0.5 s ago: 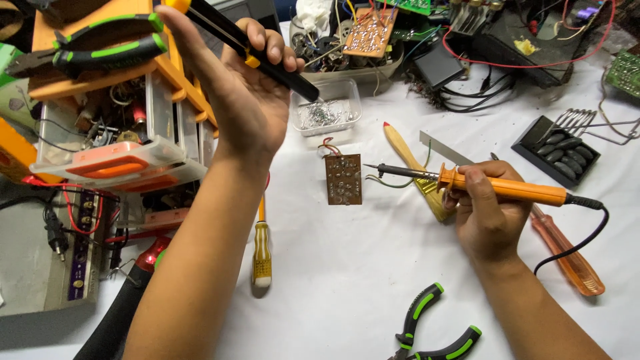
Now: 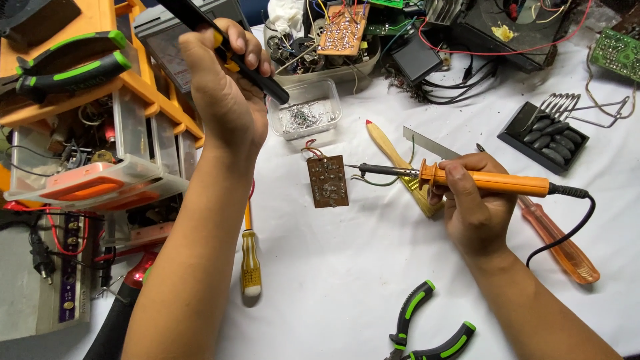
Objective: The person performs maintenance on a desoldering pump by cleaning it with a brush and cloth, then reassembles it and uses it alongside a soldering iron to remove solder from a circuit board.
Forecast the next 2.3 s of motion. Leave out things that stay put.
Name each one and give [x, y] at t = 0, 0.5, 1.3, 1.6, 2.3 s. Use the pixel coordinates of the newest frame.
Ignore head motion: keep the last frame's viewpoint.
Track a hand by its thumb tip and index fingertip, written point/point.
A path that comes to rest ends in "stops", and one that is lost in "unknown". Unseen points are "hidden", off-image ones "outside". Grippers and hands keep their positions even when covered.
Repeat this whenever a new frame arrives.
black and yellow desoldering pump: [224, 48] [218, 42] [220, 61] [224, 72] [215, 66]
left hand: [206, 33]/[238, 52] [224, 29]/[223, 26] [227, 56]/[228, 51] [136, 64]/[225, 70] [192, 53]/[216, 64]

